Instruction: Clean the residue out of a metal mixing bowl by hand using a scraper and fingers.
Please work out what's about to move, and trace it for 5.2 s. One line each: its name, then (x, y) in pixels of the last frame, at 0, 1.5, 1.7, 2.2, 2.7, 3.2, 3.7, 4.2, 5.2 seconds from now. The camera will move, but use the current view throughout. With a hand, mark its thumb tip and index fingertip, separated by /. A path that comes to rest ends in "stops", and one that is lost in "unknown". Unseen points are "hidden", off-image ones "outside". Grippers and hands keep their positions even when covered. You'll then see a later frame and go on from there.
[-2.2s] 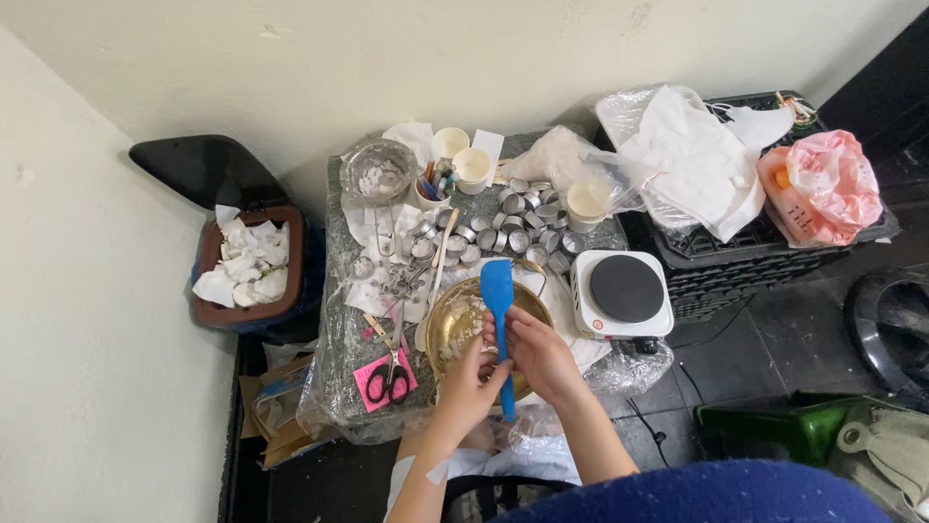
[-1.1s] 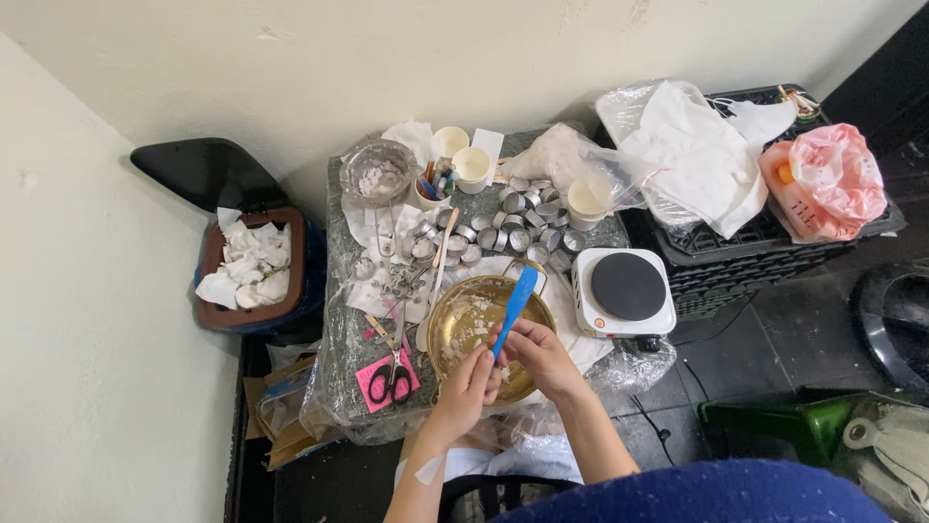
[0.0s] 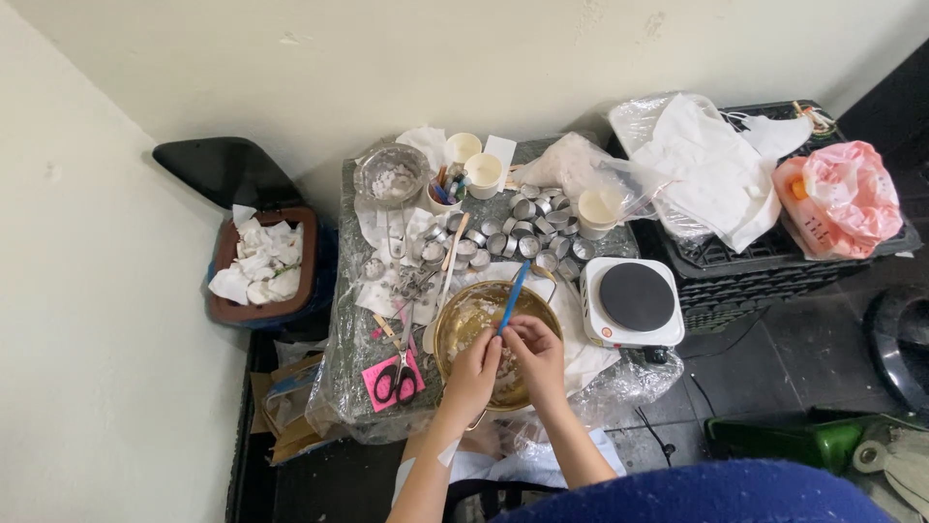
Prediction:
blue silicone spatula: (507, 318) (498, 323) (497, 323) (498, 326) (493, 330) (490, 335) (490, 339) (491, 339) (395, 333)
left hand: (498, 340)/(501, 334) (498, 342)/(497, 337) (499, 346)/(500, 343) (498, 346)/(496, 332) (495, 343)/(504, 347) (478, 338)/(483, 368) (480, 341)/(483, 373) (481, 341)/(483, 372) (398, 364)/(398, 350)
right hand: (509, 331)/(509, 321) (506, 324)/(501, 331) (506, 323)/(500, 331) (505, 325)/(500, 329) (505, 325)/(496, 324) (501, 329)/(497, 328) (498, 337)/(494, 334) (498, 336)/(495, 337) (512, 331)/(516, 329)

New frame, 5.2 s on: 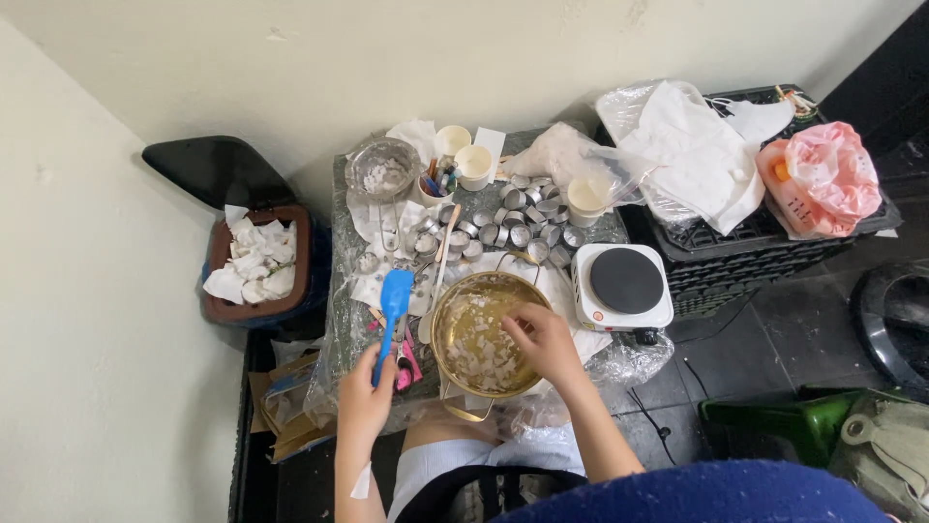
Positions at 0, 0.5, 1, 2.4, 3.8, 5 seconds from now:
blue silicone spatula: (388, 328) (513, 323) (529, 284) (493, 247) stops
left hand: (391, 359)/(391, 345) (505, 380)/(496, 349) (403, 342)/(392, 329) (394, 295)/(393, 290) (391, 339)/(386, 335) (496, 351)/(438, 288)
right hand: (505, 322)/(509, 320) (505, 320)/(501, 307) (518, 291)/(499, 266) (476, 305)/(473, 283) (492, 329)/(488, 309) (491, 280)/(491, 277)

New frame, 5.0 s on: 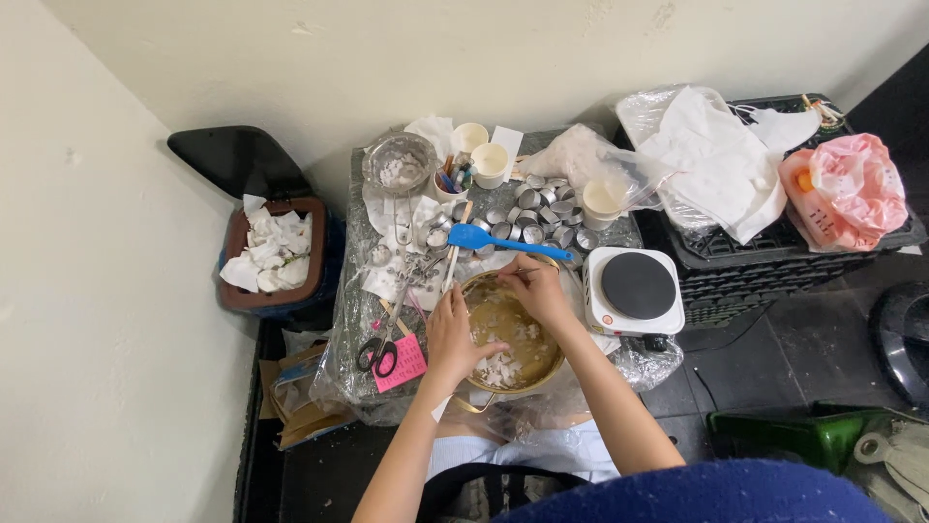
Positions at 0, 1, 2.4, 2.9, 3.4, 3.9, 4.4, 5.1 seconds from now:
thin metal scraper tool: (525, 275) (504, 255) (491, 266) (504, 262) (500, 264) (493, 274) stops
right hand: (505, 277)/(506, 274) (487, 268)/(495, 265) (473, 281)/(483, 275) (481, 276)/(491, 273) (478, 282)/(490, 278) (473, 293)/(481, 290) (479, 287)/(491, 283) (483, 293)/(489, 288)

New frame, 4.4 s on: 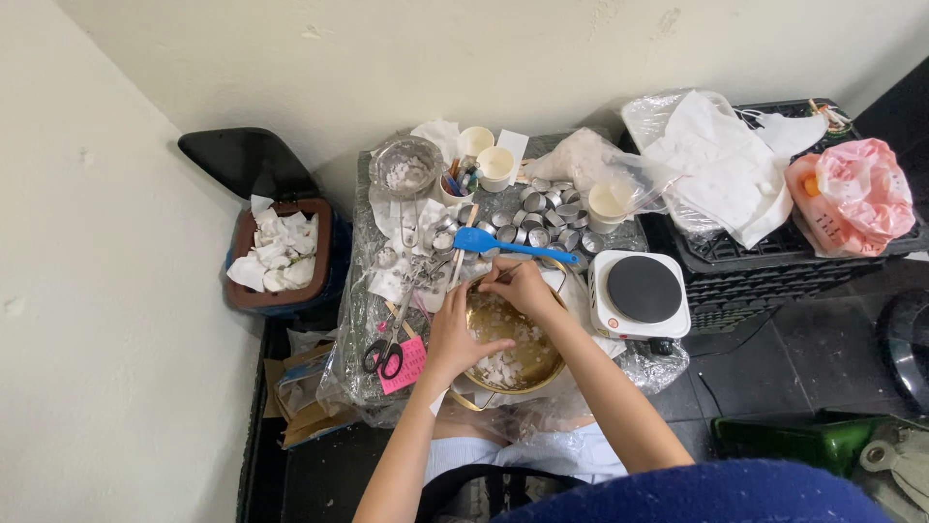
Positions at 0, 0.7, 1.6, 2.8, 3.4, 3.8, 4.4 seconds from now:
thin metal scraper tool: (508, 270) (502, 275) (535, 255) (524, 269) (544, 264) (542, 267) (554, 264)
right hand: (483, 286)/(495, 283) (487, 293)/(493, 288) (512, 265)/(522, 260) (496, 279)/(506, 276) (521, 269)/(530, 266) (520, 272)/(525, 270) (526, 263)/(536, 263)

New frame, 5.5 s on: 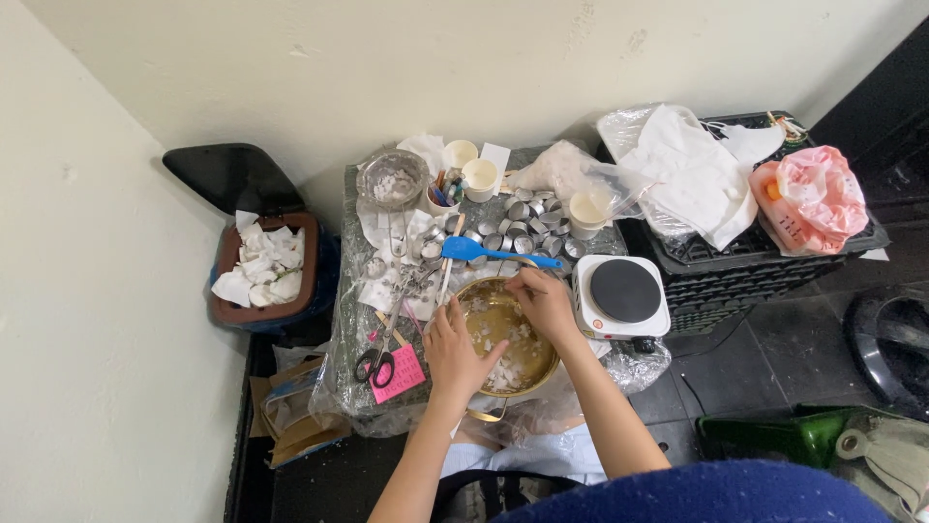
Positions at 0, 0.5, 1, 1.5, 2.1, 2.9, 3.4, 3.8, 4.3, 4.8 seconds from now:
thin metal scraper tool: (528, 285) (526, 283) (525, 284) (516, 277) (518, 277) (505, 282) (567, 272) (555, 299) (541, 300) (522, 282)
left hand: (504, 343)/(448, 295) (506, 342)/(450, 298) (506, 342)/(449, 296) (508, 348)/(448, 297) (507, 346)/(448, 298) (505, 353)/(447, 301) (488, 368)/(436, 323) (488, 392)/(433, 350) (528, 354)/(478, 284) (530, 349)/(475, 284)
right hand: (516, 288)/(518, 286) (508, 289)/(513, 285) (502, 286)/(507, 281) (492, 285)/(499, 282) (491, 283)/(502, 282) (479, 291)/(497, 289) (531, 264)/(540, 263) (520, 298)/(531, 294) (515, 298)/(524, 294) (501, 288)/(513, 283)

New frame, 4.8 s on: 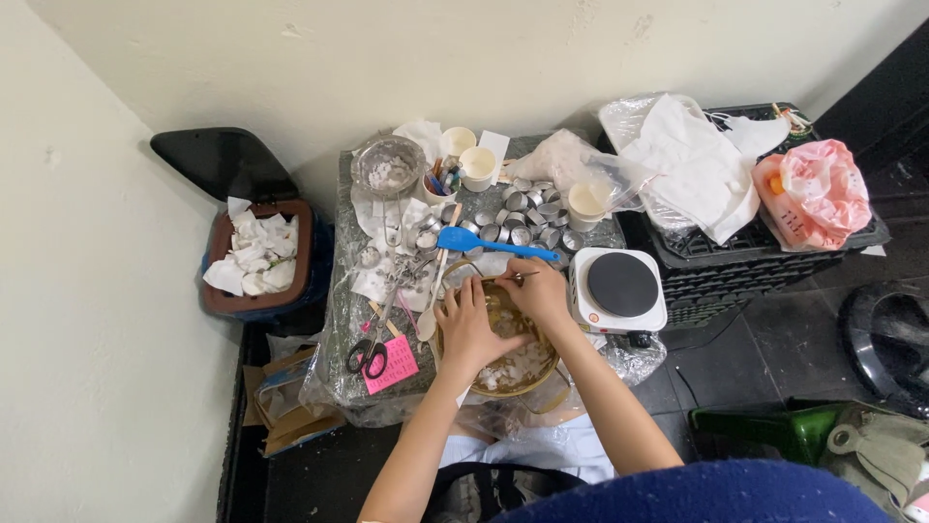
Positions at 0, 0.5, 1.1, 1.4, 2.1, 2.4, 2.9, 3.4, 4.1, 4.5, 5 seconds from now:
gold metal bowl with handles: (498, 337) (499, 342) (499, 342) (498, 351) (493, 341) (482, 341) (452, 309) (452, 313) (455, 311) (448, 301) (417, 285)
thin metal scraper tool: (520, 276) (531, 279) (542, 276) (541, 282) (521, 275) (556, 265) hidden hidden (524, 292) (515, 294) (504, 293)
left hand: (527, 344)/(472, 278) (527, 347)/(472, 277) (527, 341)/(472, 280) (462, 308)/(458, 290) (438, 310)/(439, 292) (431, 309)/(432, 291) (398, 282)/(398, 271) (402, 281)/(402, 271) (411, 277)/(412, 268) (403, 274)/(404, 264) (379, 265)/(376, 255)
right hand: (498, 282)/(510, 277) (502, 286)/(510, 282) (512, 271)/(523, 275) (505, 288)/(511, 286) (491, 287)/(500, 280) (513, 270)/(517, 269) (486, 317)/(488, 310) (488, 337)/(490, 331) (485, 326)/(482, 315) (481, 324)/(481, 319) (471, 320)/(493, 316)

